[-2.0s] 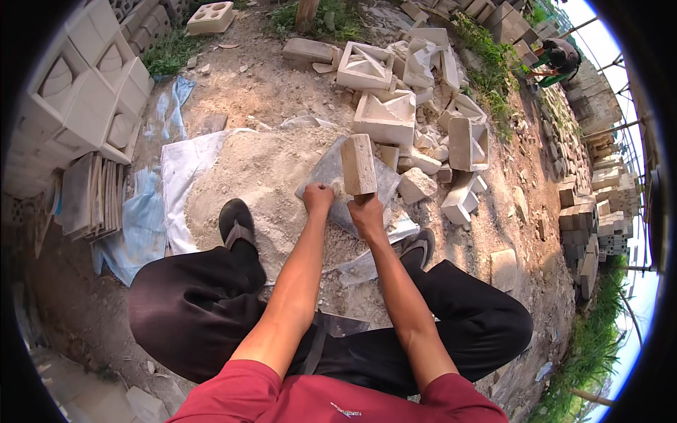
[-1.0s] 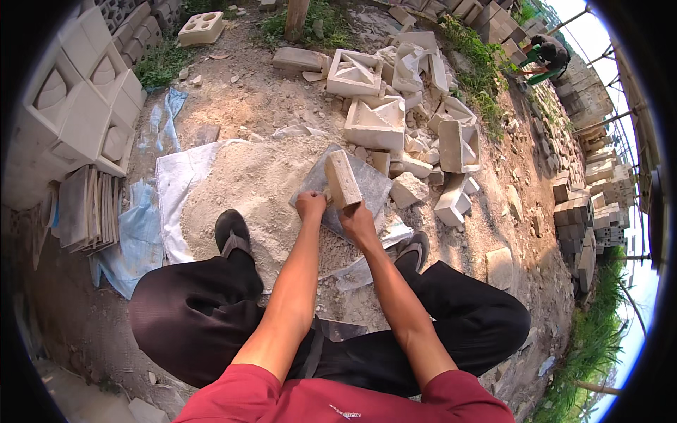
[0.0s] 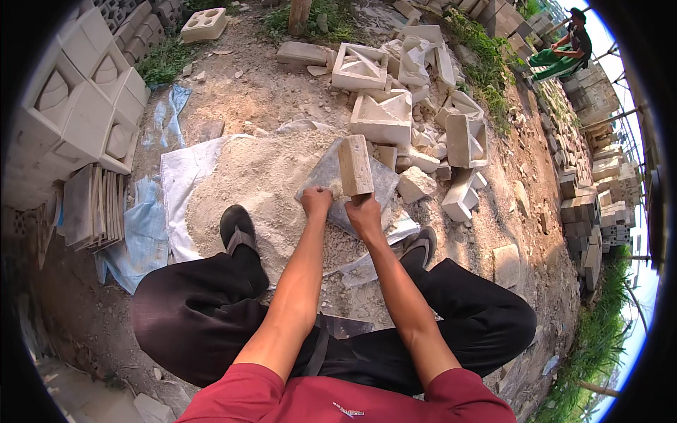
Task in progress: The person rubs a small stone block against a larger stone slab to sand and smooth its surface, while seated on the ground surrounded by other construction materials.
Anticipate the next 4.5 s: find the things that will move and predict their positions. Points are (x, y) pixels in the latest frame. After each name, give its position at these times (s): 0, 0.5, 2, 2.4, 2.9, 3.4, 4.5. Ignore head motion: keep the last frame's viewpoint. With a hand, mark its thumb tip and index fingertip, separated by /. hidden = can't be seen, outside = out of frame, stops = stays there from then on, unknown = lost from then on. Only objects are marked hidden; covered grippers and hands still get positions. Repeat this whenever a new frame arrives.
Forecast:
wooden block-headed mallet: (355, 167) (354, 176) (354, 173) (341, 175) (390, 171) (359, 176) (347, 179)
small pale stone chunk: hidden (325, 188) (323, 184) (310, 184) (320, 184) stops
left hand: (330, 190)/(326, 191) (330, 190)/(326, 186) (326, 186)/(317, 177) (315, 185)/(307, 180) (321, 187)/(315, 180) stops
right hand: (349, 203)/(365, 192) (353, 207)/(367, 200) (343, 201)/(357, 203) (331, 207)/(344, 206) (378, 198)/(393, 198) (352, 206)/(370, 200) (342, 211)/(359, 201)

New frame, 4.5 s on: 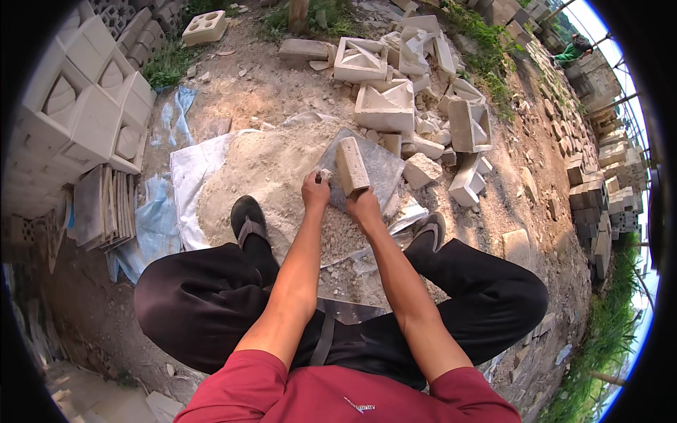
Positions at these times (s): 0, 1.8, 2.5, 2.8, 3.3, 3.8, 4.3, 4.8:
wooden block-headed mallet: (352, 168) (348, 157) (349, 158) (358, 164) (373, 167) (370, 162) (362, 155) (363, 157)
left hand: (325, 175)/(319, 171) (322, 179)/(318, 176) (320, 177)/(317, 174) (323, 177)/(319, 173) (337, 174)/(335, 164) (337, 184)/(333, 181) stops
right hand: (348, 199)/(365, 189) (342, 189)/(359, 185) (345, 187)/(360, 184) (353, 192)/(367, 190) (365, 197)/(382, 191) (358, 191)/(373, 187) stops

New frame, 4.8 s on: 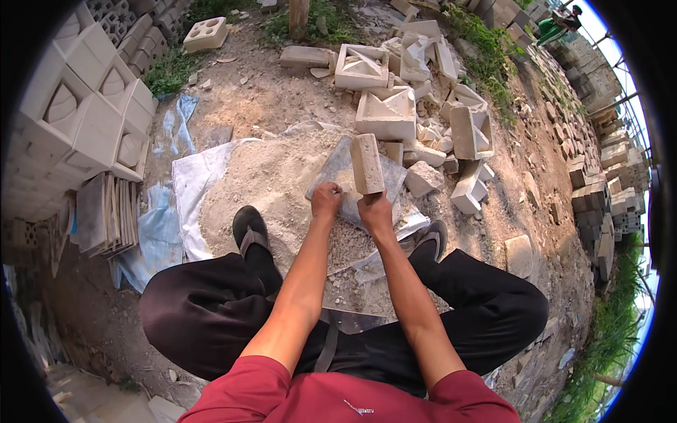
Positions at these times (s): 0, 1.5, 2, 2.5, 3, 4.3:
left hand: (340, 191)/(340, 189) (338, 193)/(341, 188) (341, 195)/(344, 189) (334, 183)/(335, 179) (331, 181)/(337, 180) (339, 178)/(351, 177)

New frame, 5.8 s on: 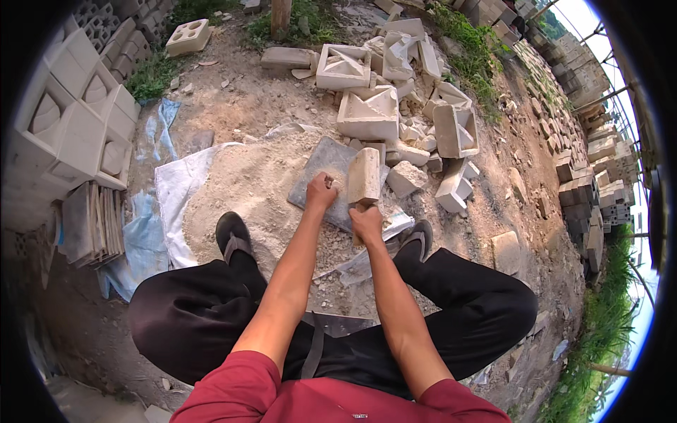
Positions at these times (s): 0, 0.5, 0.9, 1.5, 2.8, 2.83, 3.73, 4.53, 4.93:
wooden block-headed mallet: (364, 178) (358, 178) (364, 179) (341, 174) (344, 164) (345, 164) (339, 173) (341, 172) (348, 174)
left hand: (336, 185)/(331, 181) (324, 189)/(320, 182) (330, 190)/(328, 180) (322, 186)/(318, 188) (320, 187)/(318, 188) (320, 187)/(318, 188) (321, 188)/(320, 189) (324, 189)/(325, 183) (326, 189)/(328, 182)
right hand: (353, 209)/(364, 211) (352, 211)/(367, 205) (353, 211)/(363, 209) (339, 209)/(352, 202) (338, 203)/(353, 195) (337, 203)/(352, 195) (339, 208)/(351, 200) (341, 205)/(353, 197) (345, 206)/(354, 204)

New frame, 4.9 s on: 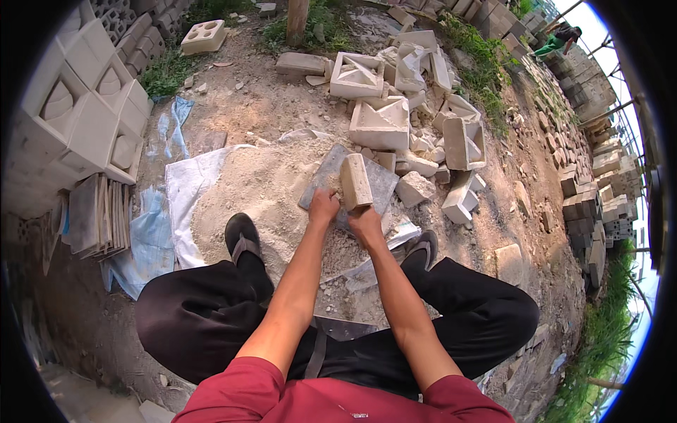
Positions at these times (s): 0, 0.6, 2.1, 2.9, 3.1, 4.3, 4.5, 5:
wooden block-headed mallet: (355, 182) (361, 170) (350, 169) (338, 171) (332, 183) (358, 181) (363, 179) (352, 183)
small pale stone chunk: hidden (324, 194) (310, 194) (309, 195) (314, 195) (324, 196) (326, 197) hidden
left hand: (334, 196)/(336, 190) (324, 194)/(320, 191) (311, 190)/(308, 194) (310, 190)/(306, 195) (315, 186)/(311, 192) (327, 195)/(319, 197) (329, 196)/(324, 195) (331, 198)/(327, 199)
right hand: (351, 213)/(361, 211) (352, 204)/(362, 202) (344, 198)/(351, 202) (331, 206)/(341, 207) (337, 211)/(348, 211) (356, 212)/(363, 209) (353, 210)/(360, 214) (353, 216)/(364, 207)

